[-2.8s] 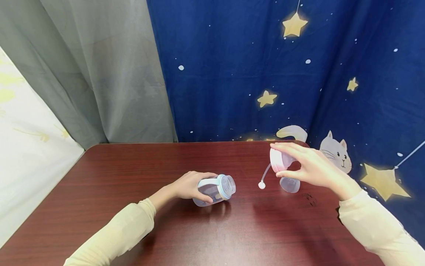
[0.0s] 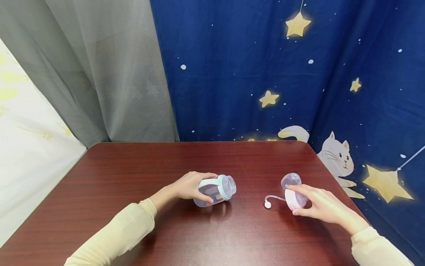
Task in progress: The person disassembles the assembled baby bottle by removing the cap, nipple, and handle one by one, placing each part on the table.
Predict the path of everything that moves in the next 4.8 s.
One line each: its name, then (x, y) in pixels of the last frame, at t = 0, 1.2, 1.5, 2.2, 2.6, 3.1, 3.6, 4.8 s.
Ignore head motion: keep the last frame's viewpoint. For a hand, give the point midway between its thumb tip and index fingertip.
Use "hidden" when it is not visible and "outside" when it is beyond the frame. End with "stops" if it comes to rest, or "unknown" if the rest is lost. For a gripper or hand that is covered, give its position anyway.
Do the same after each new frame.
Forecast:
pink nipple collar with straw: (295, 199) (293, 213) stops
right hand: (287, 201) (287, 215) (286, 216) (283, 201) (275, 181) (258, 176) (244, 182) (231, 193)

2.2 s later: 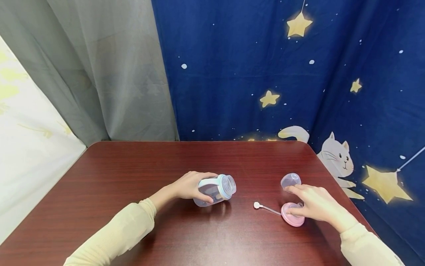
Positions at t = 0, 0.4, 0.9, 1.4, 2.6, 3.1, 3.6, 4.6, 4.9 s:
white and blue handle ring: (222, 186) (223, 186) (224, 186) (224, 186) (227, 185) (227, 185) (227, 185) (229, 184) (231, 182)
right hand: (283, 201) (275, 181) (258, 176) (244, 182) (231, 192) stops

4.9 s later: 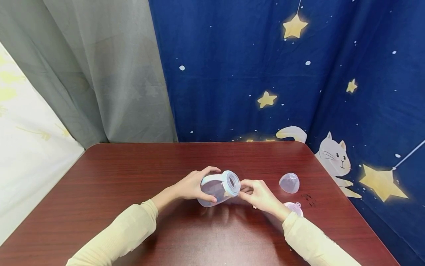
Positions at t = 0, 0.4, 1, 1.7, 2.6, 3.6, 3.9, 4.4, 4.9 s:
white and blue handle ring: (230, 183) (233, 180) (239, 174) (246, 161) (249, 148) (247, 137) (244, 138) (242, 140) (240, 145)
right hand: (232, 193) (235, 190) (241, 183) (249, 171) (252, 159) (249, 150) (246, 150) (243, 153) (241, 158)

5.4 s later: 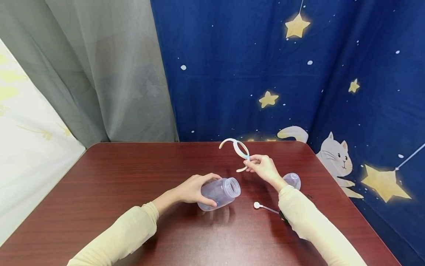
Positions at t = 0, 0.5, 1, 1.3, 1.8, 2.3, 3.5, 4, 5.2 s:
white and blue handle ring: (240, 150) (238, 155) (239, 158) (241, 159) (242, 161) stops
right hand: (241, 163) (239, 167) (240, 169) (242, 170) (242, 172) (241, 175) (242, 173) (245, 165) (257, 152)

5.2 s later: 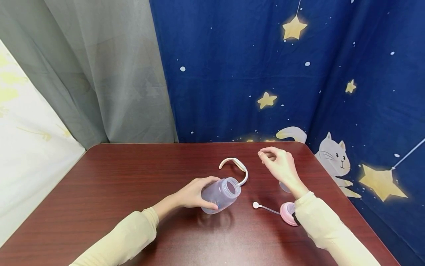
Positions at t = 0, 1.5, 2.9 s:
clear baby bottle body: (220, 196) (220, 201) (219, 204)
left hand: (216, 195) (215, 201) (214, 204)
right hand: (256, 153) (253, 167) (251, 171)

